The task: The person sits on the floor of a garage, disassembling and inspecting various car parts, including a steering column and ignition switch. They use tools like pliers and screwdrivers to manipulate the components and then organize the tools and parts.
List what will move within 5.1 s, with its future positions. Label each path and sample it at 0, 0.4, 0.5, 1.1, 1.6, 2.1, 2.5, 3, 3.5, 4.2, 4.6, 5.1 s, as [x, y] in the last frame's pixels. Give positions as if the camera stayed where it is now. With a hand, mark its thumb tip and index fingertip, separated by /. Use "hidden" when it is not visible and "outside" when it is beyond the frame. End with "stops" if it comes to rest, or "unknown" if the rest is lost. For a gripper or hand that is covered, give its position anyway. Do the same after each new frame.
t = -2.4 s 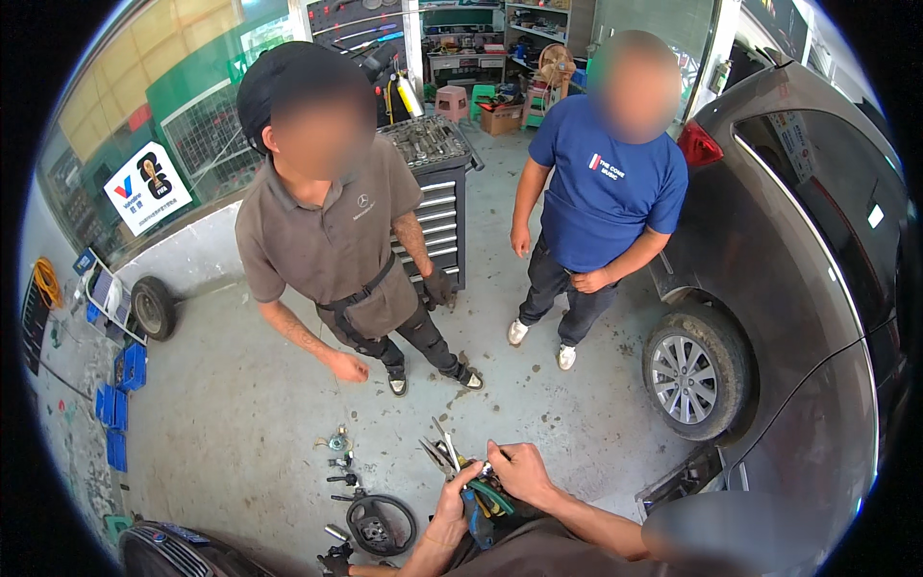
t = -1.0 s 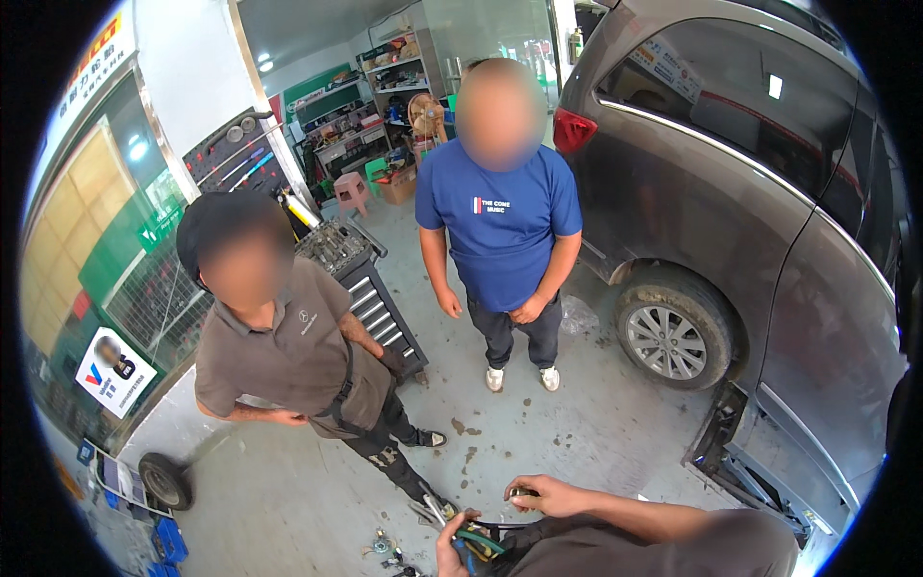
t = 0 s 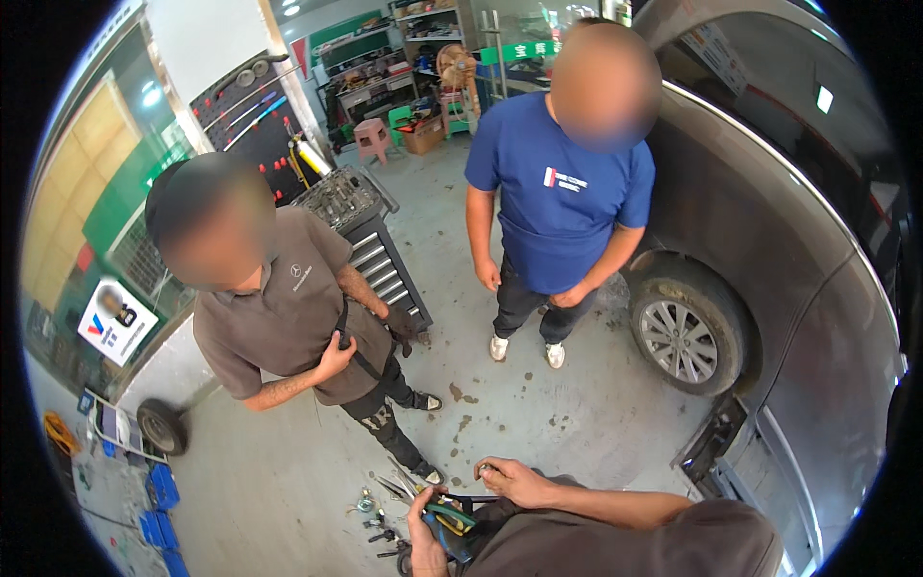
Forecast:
bunch of screwdrivers and pliers: [438, 519] [456, 488] [459, 479] [410, 358] [374, 259] [360, 246] [351, 243] [384, 231] [415, 224] [407, 221] [403, 217] [393, 186]
short chrome extension adapter: [486, 469] [509, 442] [511, 436] [462, 330] [428, 222] [367, 211] [351, 223] [357, 227] [355, 231] [349, 220] stops
long chrome extension bar: hidden hidden hidden hidden hidden [376, 232] [362, 228] [387, 220] [407, 221] [398, 218] [393, 215] [383, 196]
chrome socket: hidden hidden hidden hidden hidden hidden hidden hidden hidden hidden [358, 190] [388, 193]
left hand: [424, 490]/[441, 492] [443, 459]/[460, 462] [449, 448]/[465, 452] [410, 334]/[423, 343] [375, 244]/[385, 249] [353, 237]/[361, 243] [341, 239]/[349, 241] [375, 234]/[379, 235] [401, 233]/[405, 235] [393, 229]/[396, 230] [390, 224]/[394, 227] [384, 195]/[388, 193]
right hand: [479, 471]/[473, 479] [503, 431]/[490, 443] [504, 421]/[492, 436] [445, 308]/[444, 324] [415, 201]/[412, 211] [352, 194]/[353, 202] [336, 206]/[336, 212] [345, 207]/[343, 216] [349, 208]/[343, 213] [340, 196]/[338, 203] [346, 197]/[357, 196] [399, 186]/[401, 198]

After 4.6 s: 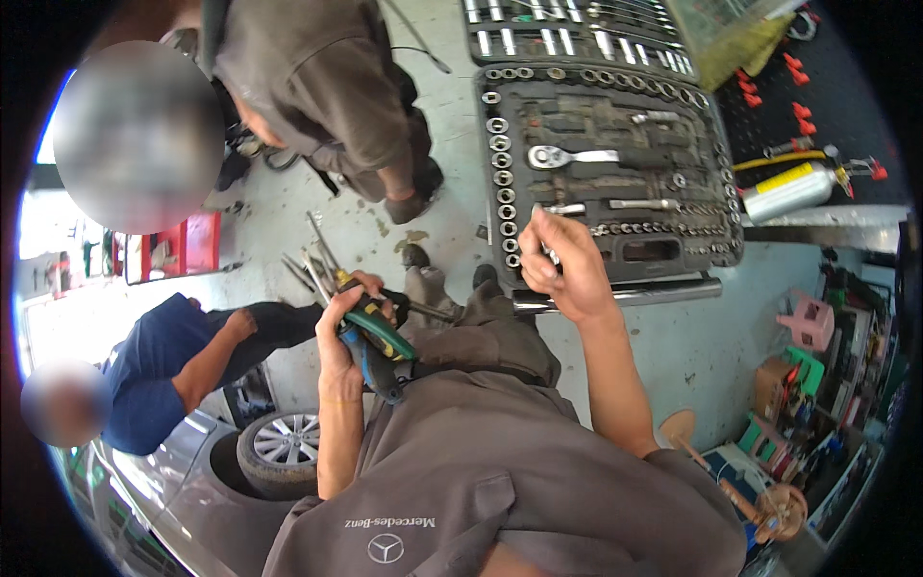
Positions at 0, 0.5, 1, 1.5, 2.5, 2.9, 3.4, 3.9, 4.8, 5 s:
bunch of screwdrivers and pliers: [363, 325] [364, 358] [363, 338] [355, 338] [353, 344] [366, 339] [370, 329] [371, 335] [378, 333] [378, 331]
long chrome extension bar: [421, 307] [435, 315] [519, 235] [645, 189] [632, 182] [618, 186] [658, 126] [592, 184] [631, 130] [609, 162]
chrome socket: [552, 258] [491, 329] [571, 289] [658, 230] hidden hidden hidden hidden [662, 140] [642, 172]
left hand: [352, 289]/[367, 293] [336, 321]/[369, 334] [339, 298]/[359, 308] [334, 301]/[347, 302] [329, 300]/[343, 309] [341, 294]/[354, 304] [347, 287]/[360, 296] [349, 292]/[361, 300] [358, 292]/[370, 299] [356, 295]/[369, 300]
right hand: [544, 213]/[528, 248] [459, 365]/[460, 346] [531, 302]/[534, 302] [629, 215]/[629, 226] [664, 195]/[685, 183] [655, 197]/[676, 184] [689, 156]/[714, 154] [626, 197]/[649, 181] [628, 132]/[633, 137] [635, 147]/[622, 153]

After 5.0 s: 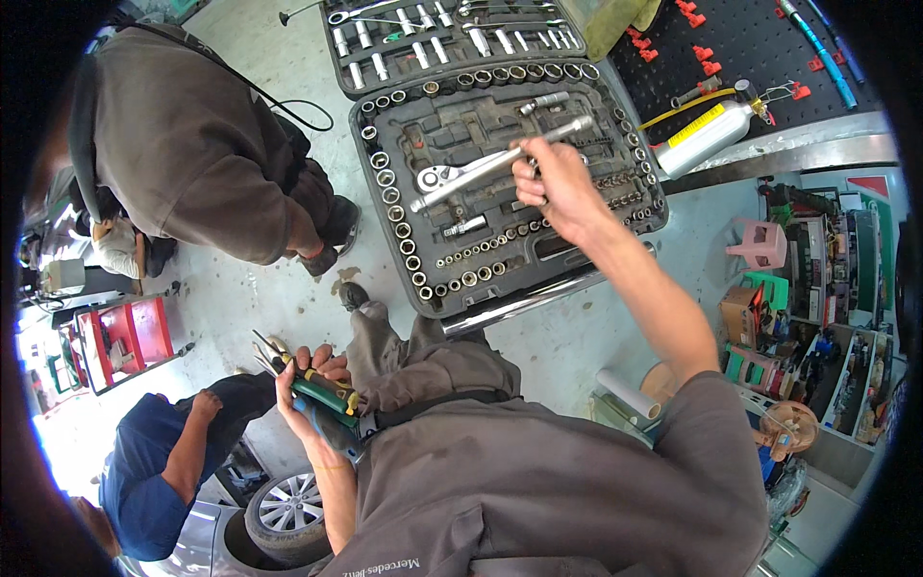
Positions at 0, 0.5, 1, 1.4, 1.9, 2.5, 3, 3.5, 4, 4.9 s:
bunch of screwdrivers and pliers: [319, 395] [314, 397] [313, 398] [315, 397] [315, 403] [317, 399] [305, 377] [316, 396] [297, 380] [297, 367]
long chrome extension bar: [498, 164] [504, 178] [494, 186] [481, 190] [481, 189] [480, 197] [484, 194] [504, 187] [499, 178] [484, 198]
chrome socket: [534, 166] [535, 192] hidden hidden hidden [498, 165] [502, 169] [528, 232] [545, 216] [574, 190]
left hand: [288, 368]/[302, 368] [284, 368]/[298, 370] [282, 369]/[296, 370] [288, 367]/[301, 369] [285, 374]/[299, 374] [287, 372]/[300, 374] [276, 348]/[290, 350] [285, 369]/[299, 372] [272, 347]/[286, 350] [270, 338]/[283, 340]
right hand: [521, 143]/[509, 152] [524, 166]/[527, 181] [512, 178]/[509, 200] [486, 194]/[497, 185] [469, 205]/[488, 176] [483, 202]/[503, 173] [484, 198]/[508, 178] [493, 218]/[503, 221] [570, 170]/[582, 156] [536, 188]/[548, 182]

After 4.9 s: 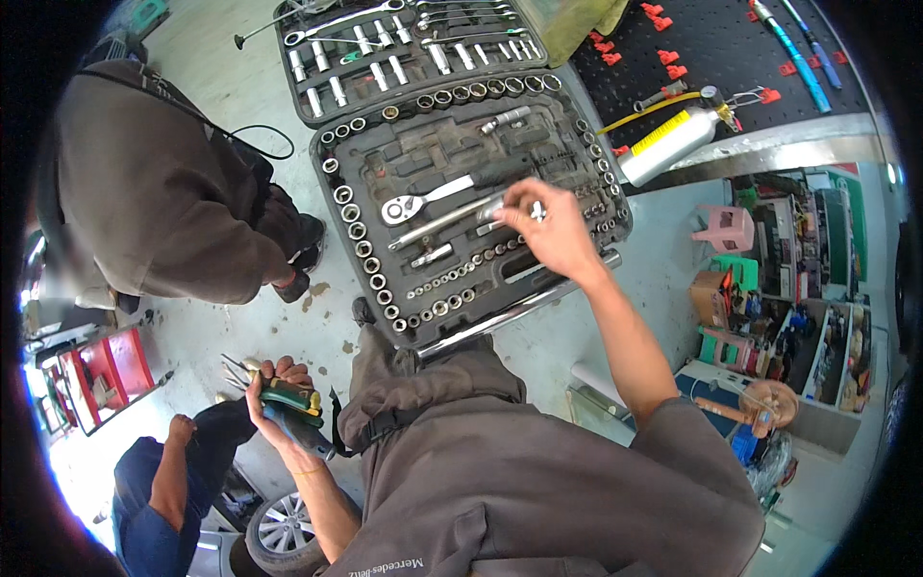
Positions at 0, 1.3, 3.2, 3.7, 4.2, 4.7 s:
bunch of screwdrivers and pliers: [284, 402] [487, 323] [371, 424] [403, 407] [409, 393] [429, 361]
long chrome extension bar: [448, 219] [448, 219] [495, 207] [518, 190] [501, 194] [522, 187]
chrome universal joint: hidden hidden [339, 362] [372, 338] [396, 324] [442, 277]
chrome socket: [538, 211] [541, 253] hidden hidden hidden hidden
left hand: [255, 377]/[267, 378] [486, 295]/[497, 295] [334, 405]/[347, 400] [367, 381]/[375, 383] [386, 369]/[400, 368] [423, 330]/[441, 315]
right hand: [500, 212]/[512, 203] [518, 270]/[510, 257] [476, 232]/[474, 224] [496, 200]/[498, 184] [524, 178]/[534, 166] [461, 272]/[443, 254]

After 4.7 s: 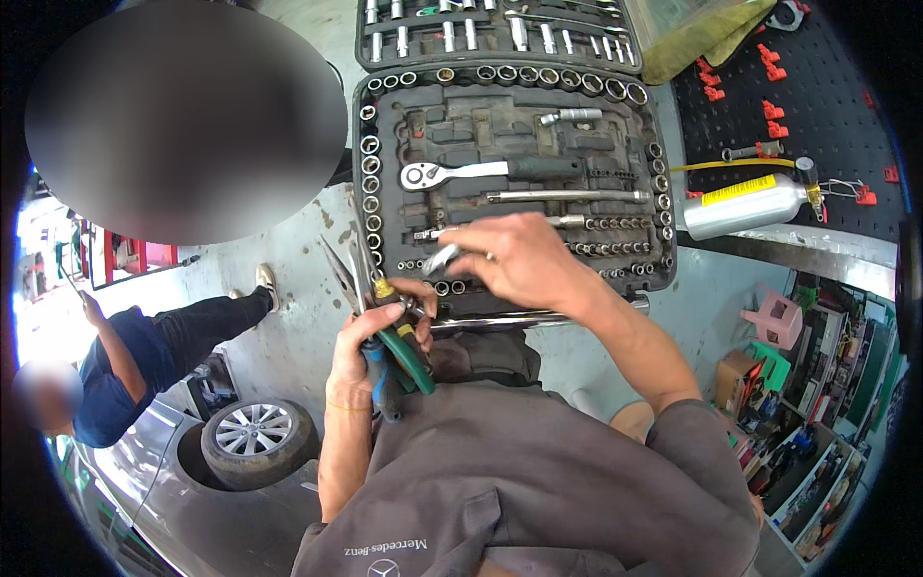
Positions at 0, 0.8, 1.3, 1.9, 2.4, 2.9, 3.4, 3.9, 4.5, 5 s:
bunch of screwdrivers and pliers: [387, 339] [337, 352] [359, 347] [379, 335] [386, 335] [371, 336] [330, 333] [318, 352] [361, 363] [371, 363]
chrome universal joint: [440, 260] [441, 206] stops
chrome socket: hidden hidden hidden [451, 254] [446, 266] [419, 275] [422, 257] [394, 272] [427, 305] [456, 299]
chrome socket: hidden hidden hidden [403, 295] [410, 298] [392, 303] [345, 298] [334, 316] [381, 319] [403, 312]
black bit socket: hidden hidden hidden [481, 274] [474, 273] [447, 267] hidden hidden hidden hidden
left hand: [389, 307]/[420, 298] [320, 321]/[347, 302] [344, 311]/[374, 293] [359, 302]/[405, 249] [364, 306]/[413, 248] [348, 313]/[394, 258] [304, 311]/[340, 252] [293, 335]/[333, 263] [328, 346]/[380, 264] [344, 335]/[412, 271]
right hand: [463, 261]/[450, 236] [445, 201]/[449, 192] [439, 196]/[463, 181] [475, 231]/[432, 239] [435, 272]/[425, 249] [415, 287]/[412, 253] [425, 256]/[418, 260] [394, 259]/[391, 258] [402, 326]/[395, 304] [425, 317]/[420, 298]

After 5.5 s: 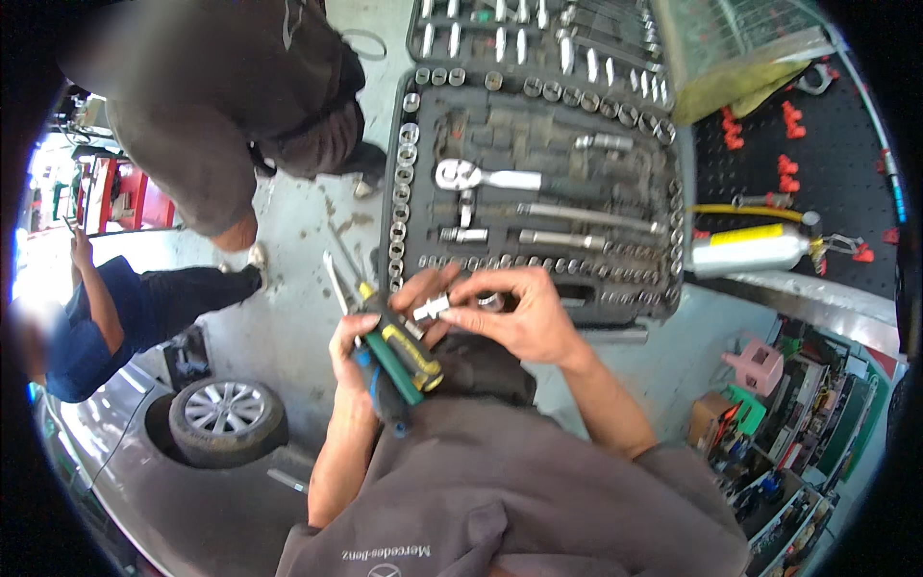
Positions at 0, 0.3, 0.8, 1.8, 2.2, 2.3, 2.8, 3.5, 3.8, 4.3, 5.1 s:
bunch of screwdrivers and pliers: [387, 351] [368, 345] [352, 334] [365, 327] [332, 337] [336, 338] [336, 335] [341, 335] [341, 343] [350, 343] [333, 340]
chrome socket: [490, 301] [488, 254] hidden hidden [466, 90] [461, 79] [453, 91] [450, 167] [448, 212] [447, 303] [467, 247]
chrome socket: [431, 307] [428, 271] [378, 303] [409, 288] [437, 97] [435, 85] [421, 94] hidden hidden hidden hidden
left hand: [365, 320]/[430, 271] [353, 319]/[415, 275] [332, 308]/[383, 271] [343, 299]/[394, 251] [312, 313]/[346, 274] [314, 312]/[349, 276] [323, 311]/[352, 277] [328, 315]/[345, 302] [325, 315]/[336, 322] [327, 312]/[340, 315] [313, 316]/[325, 318]
right hand: [455, 313]/[454, 299] [447, 275]/[446, 268] [390, 307]/[378, 287] [423, 297]/[412, 272] [434, 90]/[438, 94] [435, 80]/[445, 77] [431, 91]/[435, 82] [403, 304]/[372, 281] [400, 316]/[385, 290] [412, 318]/[386, 286] [418, 265]/[414, 238]

